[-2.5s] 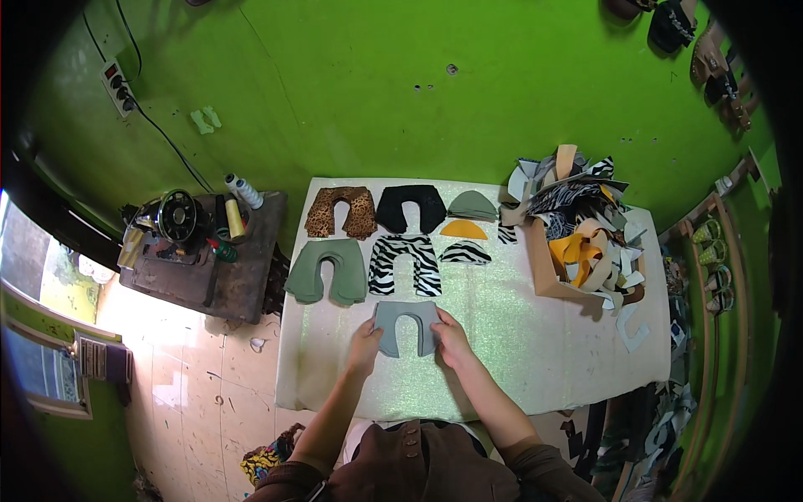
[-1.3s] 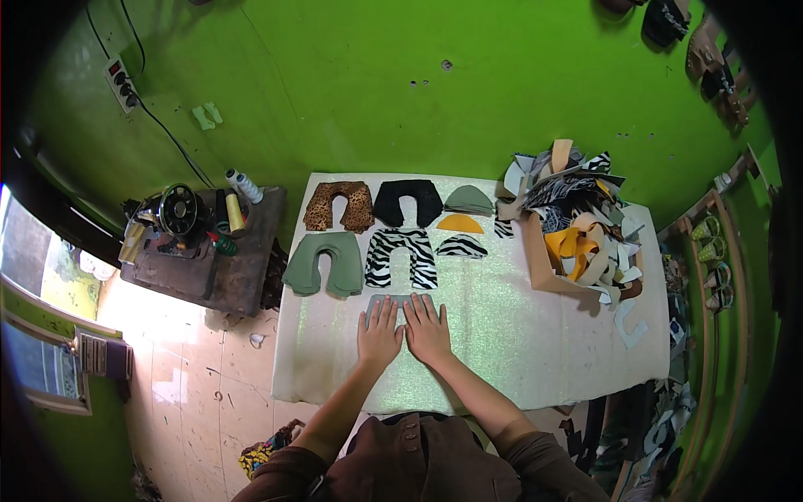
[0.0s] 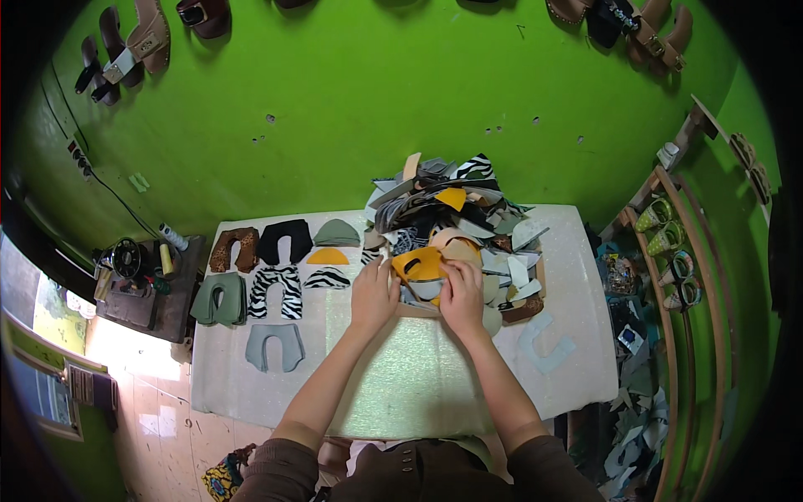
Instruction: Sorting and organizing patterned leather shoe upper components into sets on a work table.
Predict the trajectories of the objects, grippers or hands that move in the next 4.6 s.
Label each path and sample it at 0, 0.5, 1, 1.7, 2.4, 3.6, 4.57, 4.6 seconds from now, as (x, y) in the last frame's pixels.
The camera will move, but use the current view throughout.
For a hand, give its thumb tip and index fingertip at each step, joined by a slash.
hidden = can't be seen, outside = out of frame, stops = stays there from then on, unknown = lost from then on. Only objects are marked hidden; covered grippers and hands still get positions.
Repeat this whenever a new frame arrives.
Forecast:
yellow U-shaped leather piece: (418, 262) (432, 263) (447, 256) (438, 268) (369, 297) (228, 334) stops
left hand: (397, 281)/(389, 260) (410, 272)/(407, 264) (420, 256)/(415, 249) (417, 273)/(406, 270) (351, 319)/(360, 312) (221, 347)/(226, 344) (245, 357)/(240, 339) (245, 357)/(240, 339)
right hand: (446, 283)/(444, 266) (456, 263)/(448, 250) (506, 258)/(502, 242) (451, 268)/(444, 269) (392, 296)/(386, 299) (249, 351)/(248, 347) (248, 361)/(246, 344) (248, 361)/(246, 344)

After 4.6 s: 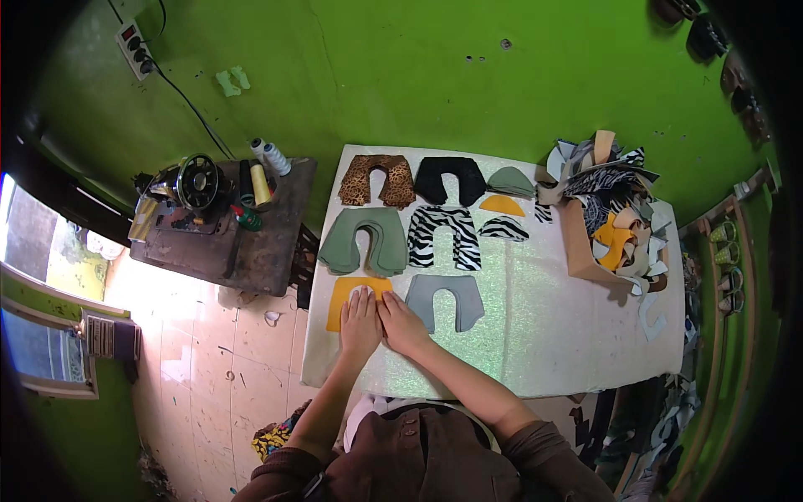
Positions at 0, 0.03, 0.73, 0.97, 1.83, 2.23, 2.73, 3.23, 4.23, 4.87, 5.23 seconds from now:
yellow U-shaped leather piece: hidden hidden hidden hidden (634, 208) (607, 256) (579, 227) (597, 229) (610, 245) (616, 280) (615, 267)
yellow U-shaped leather piece: hidden hidden hidden hidden hidden hidden (615, 213) (632, 217) (629, 258) (638, 283) (629, 290)
left hand: (378, 315)/(372, 292) (380, 314)/(373, 291) (511, 300)/(512, 279) (583, 278)/(587, 257) (606, 247)/(602, 231) (607, 260)/(609, 250) (583, 220)/(582, 223) (599, 225)/(598, 233) (611, 239)/(614, 239) (623, 252)/(621, 255) (620, 261)/(618, 272)
right hand: (385, 319)/(383, 298) (386, 319)/(384, 298) (518, 307)/(518, 293) (598, 272)/(598, 257) (650, 230)/(651, 225) (623, 258)/(619, 252) (618, 226)/(615, 216) (640, 220)/(637, 217) (633, 240)/(626, 227) (631, 253)/(626, 251) (635, 269)/(629, 254)

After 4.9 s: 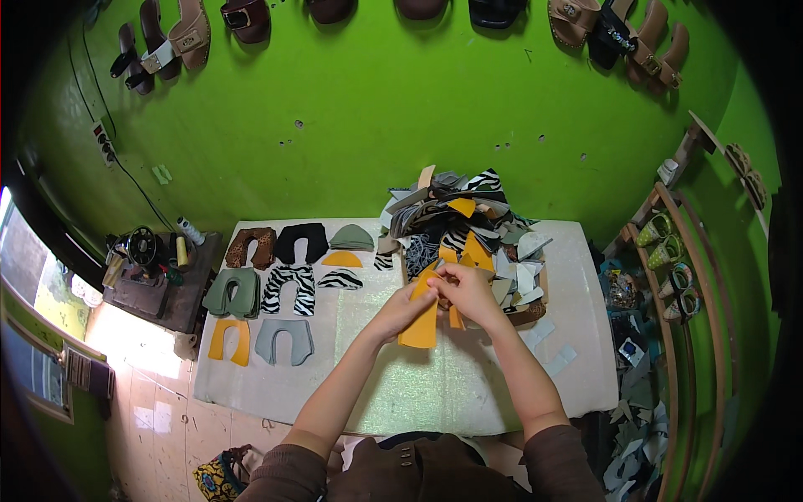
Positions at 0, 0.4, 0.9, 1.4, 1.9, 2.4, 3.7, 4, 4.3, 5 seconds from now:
yellow U-shaped leather piece: (422, 314) (415, 299) (430, 271) (420, 271) (372, 301) (313, 319) (225, 326) stops
yellow U-shaped leather piece: (455, 314) (442, 323) (451, 344) (447, 343) (398, 367) (343, 372) hidden hidden hidden hidden
left hand: (424, 283)/(437, 287) (417, 292)/(422, 305) (400, 283)/(412, 288) (395, 314)/(407, 305) (347, 335)/(363, 321) (293, 349)/(305, 338) (218, 352)/(221, 340) (219, 349)/(218, 336) (229, 352)/(219, 334) (270, 364)/(269, 345)
right hand: (431, 281)/(431, 281) (444, 298)/(442, 284) (459, 300)/(441, 290) (451, 306)/(436, 294) (405, 346)/(388, 324) (341, 348)/(334, 329) (254, 357)/(258, 345) (257, 357)/(262, 341) (247, 365)/(243, 347) (277, 368)/(273, 352)

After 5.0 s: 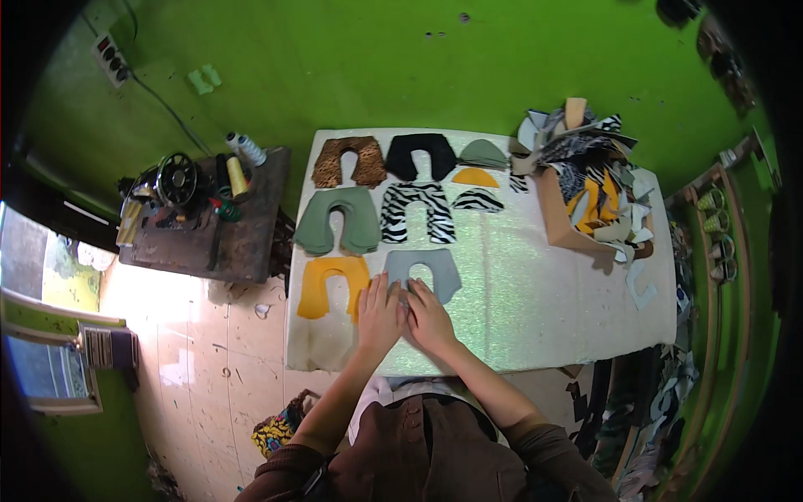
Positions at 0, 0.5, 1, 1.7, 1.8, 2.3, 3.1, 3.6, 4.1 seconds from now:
yellow U-shaped leather piece: hidden (588, 210) (588, 210) (593, 200) (593, 198) (591, 204) (546, 200) stops
yellow U-shaped leather piece: hidden hidden hidden hidden hidden (605, 193) (572, 197) (574, 197) (607, 185)
left hand: (399, 306)/(397, 283) (502, 294)/(503, 270) (581, 247)/(583, 227) (595, 210)/(594, 179) (590, 209)/(590, 189) (583, 216)/(579, 214) (531, 198)/(548, 201) stops
right hand: (411, 311)/(405, 291) (527, 286)/(523, 271) (605, 225)/(610, 205) (615, 188)/(612, 178) (613, 202)/(609, 186) (612, 223)/(602, 217) (577, 205)/(579, 194) (576, 215)/(575, 209) (623, 185)/(622, 182)

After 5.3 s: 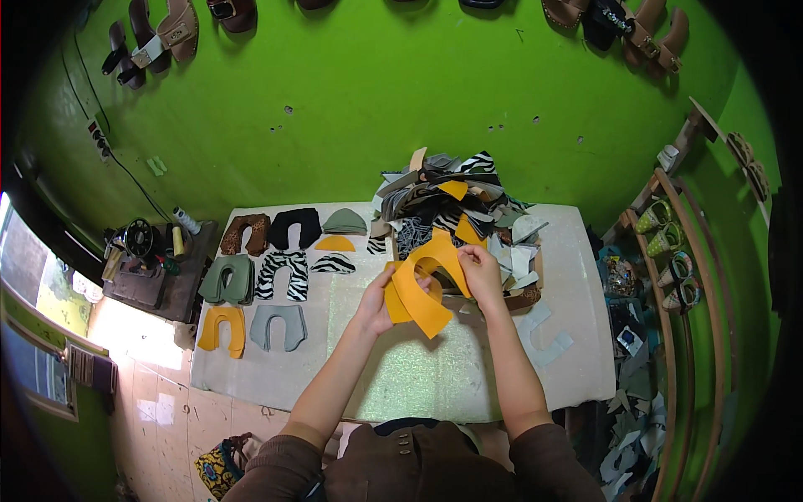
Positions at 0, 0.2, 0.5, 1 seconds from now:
yellow U-shaped leather piece: (398, 299) (402, 301) (412, 287) (401, 284)
yellow U-shaped leather piece: (434, 251) (440, 266) (429, 265) (424, 312)
left hand: (390, 266)/(417, 268) (401, 270)/(420, 270) (411, 286)/(425, 285) (393, 282)/(412, 284)
right hand: (459, 254)/(458, 252) (461, 268)/(460, 260) (446, 289)/(442, 264) (434, 297)/(436, 294)

